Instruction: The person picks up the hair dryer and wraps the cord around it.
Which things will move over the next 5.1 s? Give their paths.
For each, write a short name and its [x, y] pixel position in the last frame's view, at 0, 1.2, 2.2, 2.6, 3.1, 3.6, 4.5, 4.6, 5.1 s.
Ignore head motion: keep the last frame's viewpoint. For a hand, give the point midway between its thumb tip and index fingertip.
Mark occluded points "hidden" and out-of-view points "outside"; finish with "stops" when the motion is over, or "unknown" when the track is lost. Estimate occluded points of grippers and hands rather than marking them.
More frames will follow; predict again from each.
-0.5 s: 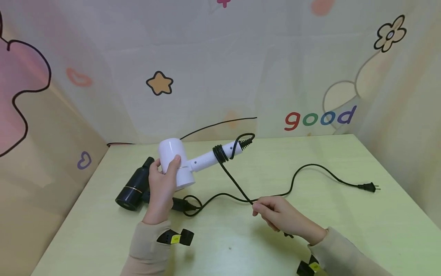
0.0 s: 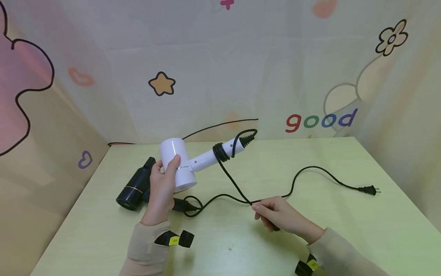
white hair dryer with black cord: [187, 163] [197, 174] [212, 192] [213, 193] [210, 191] [208, 183] [198, 174] stops
left hand: [178, 156] [191, 161] [209, 173] [209, 173] [206, 171] [202, 167] [192, 160] stops
right hand: [255, 208] [260, 180] [265, 170] [264, 169] [257, 173] [252, 183] [245, 198] [244, 198] [239, 203]

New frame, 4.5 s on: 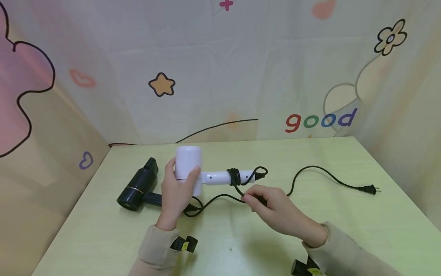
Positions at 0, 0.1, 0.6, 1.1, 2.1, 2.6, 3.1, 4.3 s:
white hair dryer with black cord: [198, 174] [198, 173] [197, 172] [196, 172] [205, 180] [212, 187] [218, 194] [223, 193]
left hand: [192, 161] [191, 160] [190, 160] [189, 161] [198, 165] [207, 170] [217, 174] [226, 176]
right hand: [245, 198] [244, 198] [239, 202] [239, 202] [249, 195] [252, 190] [253, 193] [251, 198]

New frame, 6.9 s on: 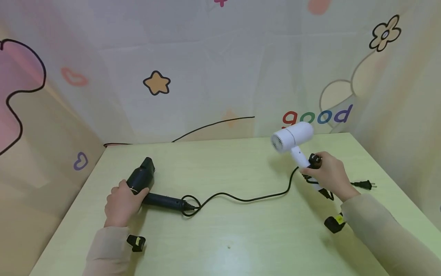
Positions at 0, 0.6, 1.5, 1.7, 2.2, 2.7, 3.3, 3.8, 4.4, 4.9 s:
white hair dryer with black cord: [295, 145] [277, 134] [266, 142] stops
black hair dryer with cord: [141, 189] [141, 189] [139, 190] [139, 190] [137, 191] [139, 190] [148, 185] [160, 178] [169, 173] [173, 172]
left hand: [145, 184] [143, 185] [148, 183] [148, 183] [146, 183] [148, 182] [155, 178] [164, 170] [173, 166] [176, 164]
right hand: [303, 162] [280, 151] [268, 154] [271, 153] [278, 153] [279, 152] [260, 166] [244, 177] [230, 189] [226, 203]

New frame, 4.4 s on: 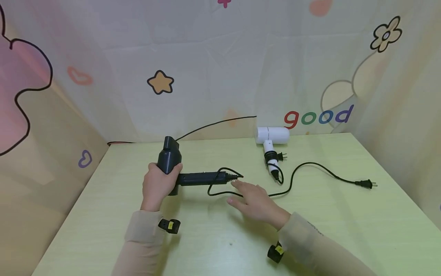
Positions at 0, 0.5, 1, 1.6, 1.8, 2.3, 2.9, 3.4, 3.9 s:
black hair dryer with cord: [173, 170] [177, 169] [180, 167] [188, 170] [193, 172] [198, 180] [198, 185] [202, 189] [202, 187]
left hand: [176, 164] [179, 162] [183, 160] [189, 160] [192, 163] [200, 169] [202, 172] stops
right hand: [232, 187] [228, 201] [232, 210] [238, 202] [242, 194] [250, 176] [261, 165] [264, 155] [266, 146]

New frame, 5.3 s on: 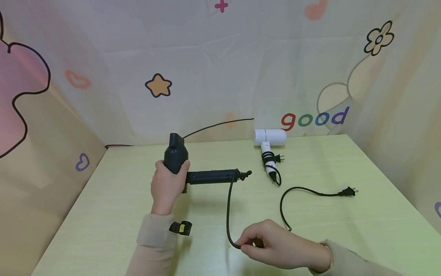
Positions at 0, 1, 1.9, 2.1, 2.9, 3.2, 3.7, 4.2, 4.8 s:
black hair dryer with cord: [181, 168] [185, 166] [190, 173] [189, 174] [194, 179] [196, 181] [199, 183] [198, 180] [192, 174]
left hand: [182, 162] [185, 157] [190, 161] [191, 162] [197, 166] [199, 168] [201, 171] [199, 170] [193, 167]
right hand: [241, 242] [246, 220] [257, 195] [258, 186] [267, 165] [269, 161] [266, 162] [261, 170] [255, 185]

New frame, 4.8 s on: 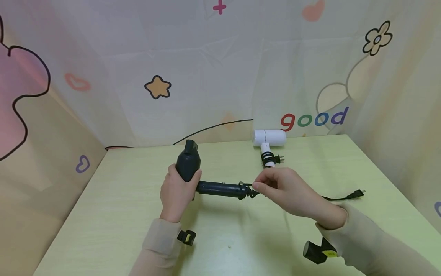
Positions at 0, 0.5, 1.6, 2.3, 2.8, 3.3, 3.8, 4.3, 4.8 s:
black hair dryer with cord: [192, 176] [185, 171] [184, 169] [188, 171] [192, 175] [196, 179] [201, 181] [206, 187] [207, 186]
left hand: [193, 168] [187, 165] [185, 162] [188, 162] [195, 165] [199, 167] [205, 168] stops
right hand: [254, 186] [249, 202] [246, 204] [249, 196] [253, 189] [265, 184] [264, 173] stops

